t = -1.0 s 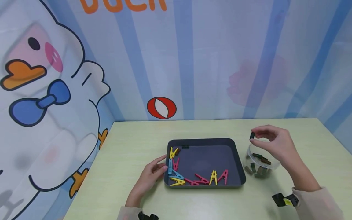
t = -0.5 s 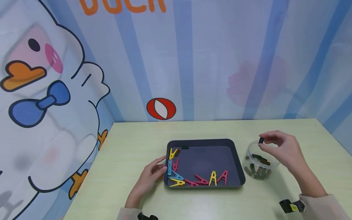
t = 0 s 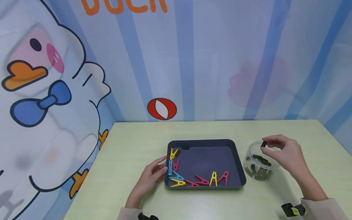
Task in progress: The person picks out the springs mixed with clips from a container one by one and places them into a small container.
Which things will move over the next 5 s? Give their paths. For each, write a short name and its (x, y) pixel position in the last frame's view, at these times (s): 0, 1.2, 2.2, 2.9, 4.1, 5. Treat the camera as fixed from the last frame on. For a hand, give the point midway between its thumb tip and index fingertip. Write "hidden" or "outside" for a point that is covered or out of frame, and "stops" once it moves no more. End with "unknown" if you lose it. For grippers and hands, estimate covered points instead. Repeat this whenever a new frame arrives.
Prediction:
right hand: (255, 141) (248, 136) (233, 136) (219, 137) (203, 139) (194, 141)

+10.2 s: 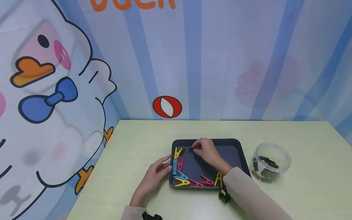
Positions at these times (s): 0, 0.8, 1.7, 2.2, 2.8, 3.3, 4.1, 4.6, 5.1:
dark green spring: (192, 149) (193, 147) (198, 146) (201, 146) (211, 145) (225, 142) (254, 143) (263, 147) hidden
right hand: (191, 146) (192, 145) (197, 144) (200, 144) (210, 144) (223, 141) (249, 142) (257, 146) (256, 144)

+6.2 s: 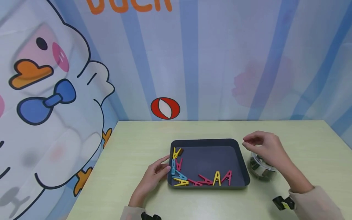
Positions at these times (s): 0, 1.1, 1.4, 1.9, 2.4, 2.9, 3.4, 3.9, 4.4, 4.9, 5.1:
right hand: (237, 140) (217, 140) (208, 139) (198, 139) (193, 141) (187, 144) (183, 146) (179, 148) stops

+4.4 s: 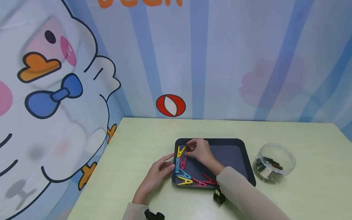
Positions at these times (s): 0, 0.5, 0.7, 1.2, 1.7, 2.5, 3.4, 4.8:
brown spring: (185, 150) (186, 151) (186, 150) (186, 150) (186, 149) (187, 148) (190, 146) (204, 140)
right hand: (185, 146) (185, 147) (184, 147) (184, 146) (185, 146) (185, 145) (187, 144) (199, 140)

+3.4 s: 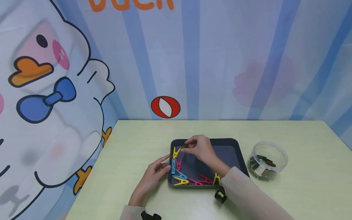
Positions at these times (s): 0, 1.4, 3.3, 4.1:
brown spring: (185, 146) (198, 140) (258, 137) (270, 144)
right hand: (182, 144) (194, 140) (250, 135) (259, 141)

